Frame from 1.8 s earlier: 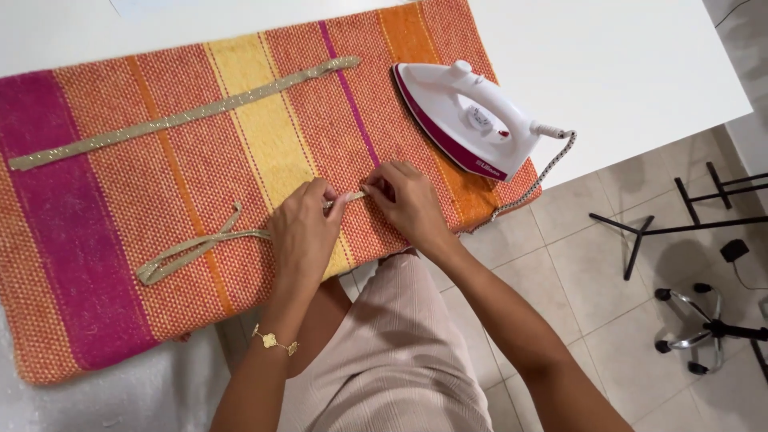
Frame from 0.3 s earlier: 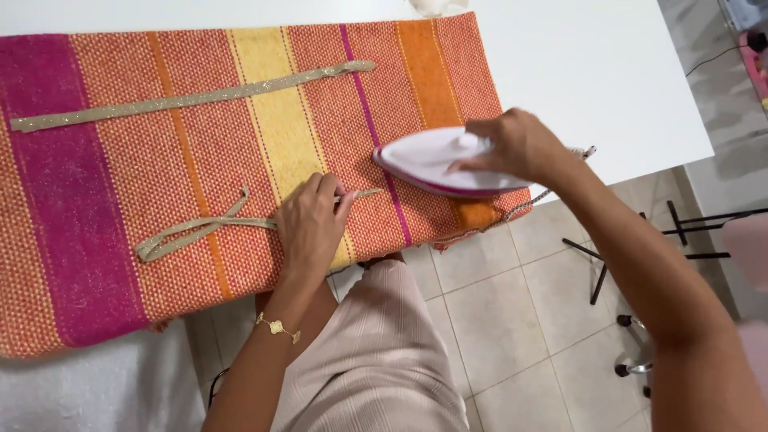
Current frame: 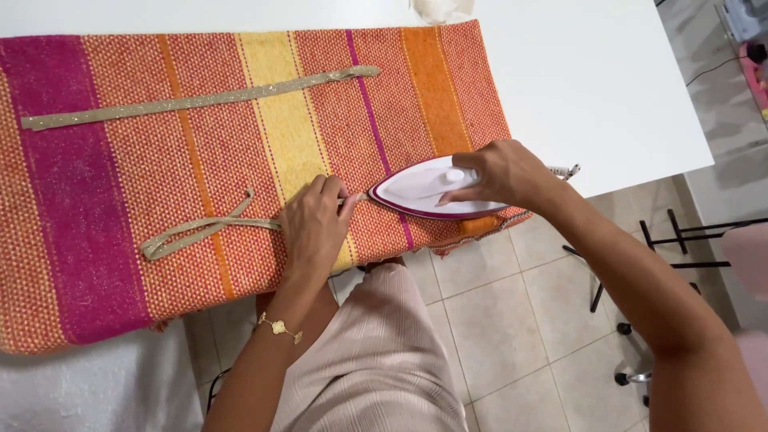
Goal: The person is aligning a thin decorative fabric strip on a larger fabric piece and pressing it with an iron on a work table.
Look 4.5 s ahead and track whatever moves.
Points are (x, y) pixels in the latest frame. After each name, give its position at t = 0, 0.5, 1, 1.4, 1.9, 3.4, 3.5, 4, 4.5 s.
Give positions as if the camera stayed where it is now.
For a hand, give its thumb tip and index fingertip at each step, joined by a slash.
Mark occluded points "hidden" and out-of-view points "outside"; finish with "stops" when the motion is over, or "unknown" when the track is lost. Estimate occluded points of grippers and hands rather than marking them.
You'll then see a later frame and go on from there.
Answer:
white and magenta iron: (444, 188) (438, 189) (426, 189) (420, 189) (417, 190) (457, 171) (440, 175) (400, 199) (393, 197)
left hand: (357, 198)/(341, 203) (354, 200)/(340, 204) (316, 214)/(317, 203) (308, 216)/(318, 209) (307, 222)/(315, 219) (301, 219)/(317, 219) (301, 219)/(316, 219) (299, 217)/(310, 208) (284, 229)/(296, 224)
right hand: (441, 205)/(457, 180) (430, 204)/(444, 177) (419, 203)/(433, 176) (414, 206)/(431, 178) (416, 206)/(431, 179) (453, 186)/(470, 159) (438, 193)/(452, 163) (395, 214)/(410, 183) (389, 213)/(405, 183)

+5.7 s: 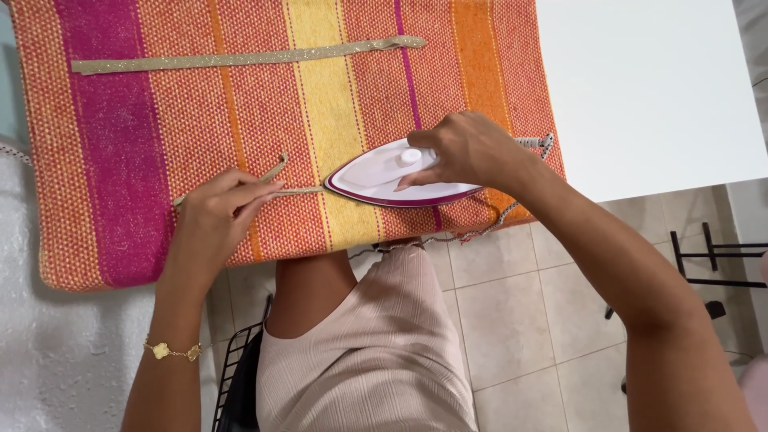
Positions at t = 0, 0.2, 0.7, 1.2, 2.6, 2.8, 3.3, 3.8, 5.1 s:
white and magenta iron: (404, 174) (405, 174) (389, 175) (368, 177) (366, 172) (364, 172) (362, 174) (353, 174) (335, 177)
thin gold glitter fabric strip: (228, 196) (229, 194) (233, 197) (232, 196) (175, 205) (177, 202) (176, 202) (173, 203) (183, 203)
left hand: (271, 200)/(279, 191) (268, 200)/(281, 198) (257, 204)/(276, 200) (256, 202)/(276, 195) (284, 226)/(260, 180) (289, 224)/(262, 179) (285, 222)/(260, 179) (280, 220)/(245, 177) (118, 172)/(77, 123)
right hand: (398, 191)/(416, 158) (399, 192)/(417, 159) (383, 194)/(403, 157) (364, 198)/(384, 158) (360, 191)/(380, 152) (359, 190)/(379, 151) (359, 190)/(378, 152) (346, 190)/(367, 151) (325, 191)/(347, 149)

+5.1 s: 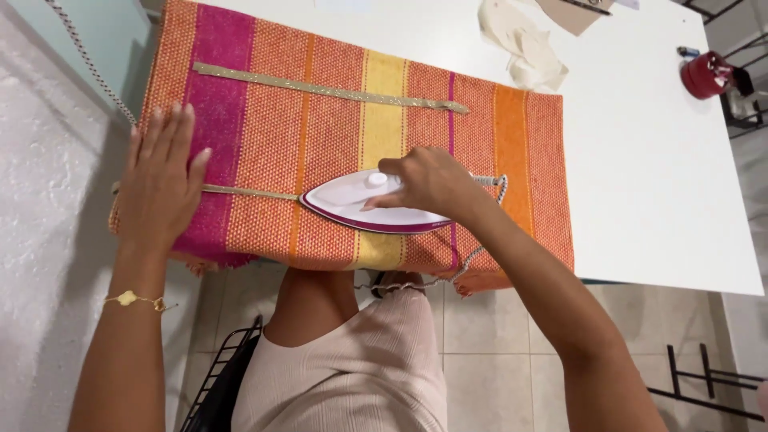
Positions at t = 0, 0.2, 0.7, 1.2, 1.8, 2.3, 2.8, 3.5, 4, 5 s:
left hand: (207, 153)/(190, 108) (203, 149)/(197, 121) stops
right hand: (367, 209)/(391, 181) (368, 211)/(394, 181) (368, 206)/(396, 179) (368, 206)/(397, 179) (536, 124)/(539, 111) (502, 153)/(517, 125) (501, 153)/(517, 124) (503, 152)/(519, 125) (505, 151)/(519, 125) (392, 191)/(394, 158)

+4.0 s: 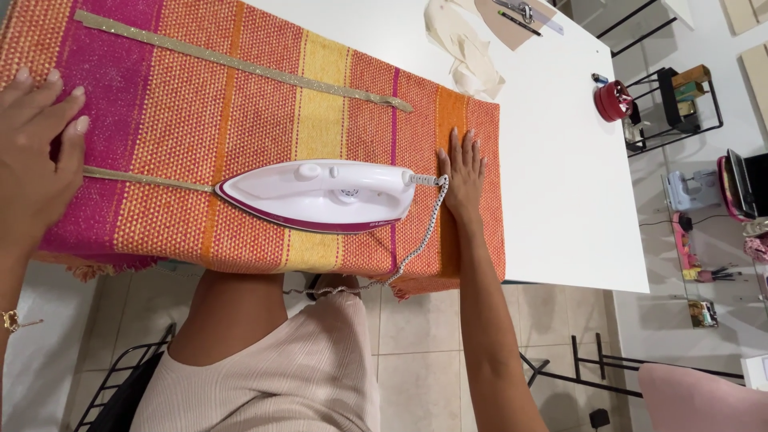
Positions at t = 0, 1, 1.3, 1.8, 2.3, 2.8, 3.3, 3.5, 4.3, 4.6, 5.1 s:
white and magenta iron: (322, 194) (310, 194) (315, 192) (310, 190) (281, 185) (278, 184) (277, 183) (278, 182) (267, 181) (253, 179) (248, 177)
thin gold glitter fabric strip: (151, 180) (124, 174) (123, 173) (117, 170) (100, 166) (88, 163) (99, 159) (99, 159) (103, 161) (91, 160) (102, 166)
left hand: (80, 120)/(77, 91) (168, 206)/(170, 166) (165, 207)/(173, 168) (159, 204)/(170, 167) (159, 203)/(164, 164) (129, 192)/(122, 155) (144, 171)/(154, 165) (141, 168)/(151, 163) (131, 170)/(142, 166) (123, 168)/(136, 163) (92, 164)/(104, 164)
right hand: (442, 155)/(456, 130) (323, 189)/(326, 153) (321, 190)/(333, 161) (307, 195)/(331, 172) (273, 191)/(303, 163) (270, 188)/(300, 163) (268, 189)/(297, 161) (268, 189)/(298, 161) (256, 187)/(288, 157) (242, 185)/(273, 154) (234, 181)/(268, 152)

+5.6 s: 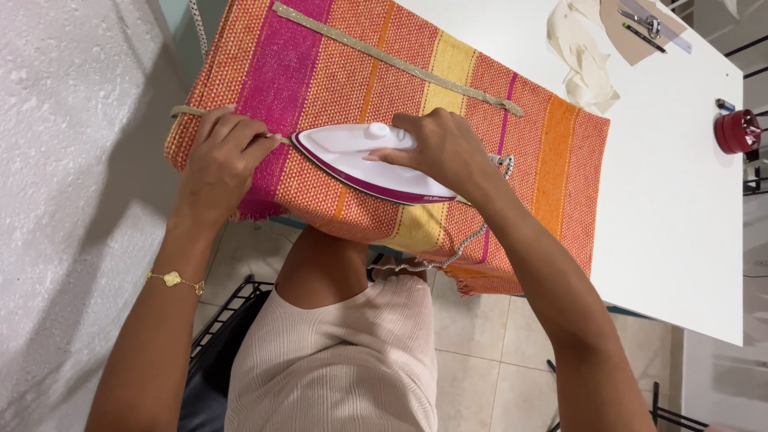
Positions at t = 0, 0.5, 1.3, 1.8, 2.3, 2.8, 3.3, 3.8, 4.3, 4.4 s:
white and magenta iron: (374, 162) (367, 157) (357, 155) (346, 149) (340, 146) (330, 143) (322, 140) (325, 140) (318, 142) (316, 140)
thin gold glitter fabric strip: (271, 136) (270, 135) (261, 135) (251, 132) (242, 131) (232, 130) (222, 128) (216, 126) stops
left hand: (270, 139)/(274, 141) (265, 136)/(270, 137) (243, 133)/(252, 137) (235, 127)/(244, 126) (228, 130)/(231, 132) (226, 130)/(226, 135) (194, 125)/(209, 111) (175, 122)/(184, 104) (165, 127)/(178, 111) (165, 131)/(181, 111)
right hand: (368, 163)/(396, 140) (359, 159)/(388, 135) (350, 158)/(377, 130) (338, 152)/(365, 124) (331, 148)/(358, 119) (322, 143)/(349, 115) (314, 139)/(343, 111) (312, 137)/(340, 110) (306, 140)/(339, 114) (304, 137)/(337, 114)

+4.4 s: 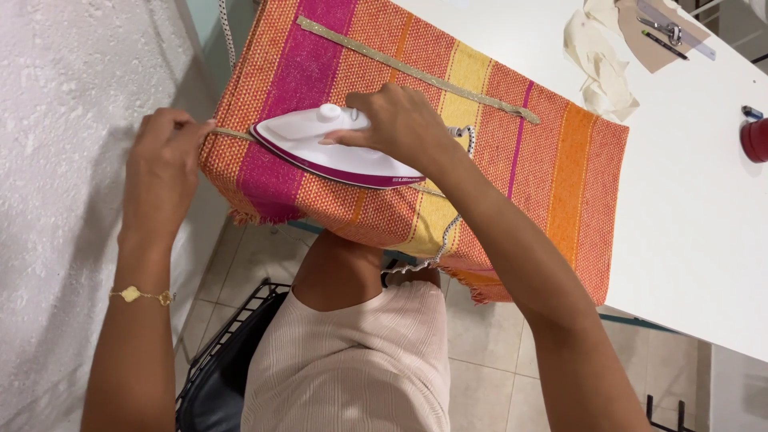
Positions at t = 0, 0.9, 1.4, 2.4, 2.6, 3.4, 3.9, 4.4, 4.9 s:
white and magenta iron: (336, 146) (372, 161) (424, 155) (531, 207) (572, 219) (592, 227) (601, 233) stops
thin gold glitter fabric strip: (238, 134) (284, 143) (342, 161) (349, 160) (361, 161) (370, 167) (387, 167) (393, 190) (432, 215)
left hand: (195, 138)/(211, 119) (244, 162)/(277, 130) (260, 163)/(288, 138) (361, 194)/(371, 159) (401, 206)/(413, 171) (432, 188)/(438, 174) (309, 140)/(315, 115) (290, 164)/(311, 143) (326, 175)/(325, 166)
right hand: (325, 143)/(356, 121) (361, 162)/(389, 135) (410, 156)/(438, 134) (527, 211)/(553, 193) (577, 221)/(599, 208) (593, 227)/(611, 219) (522, 213)/(527, 200) (515, 240)/(520, 234) (558, 273)/(563, 273)

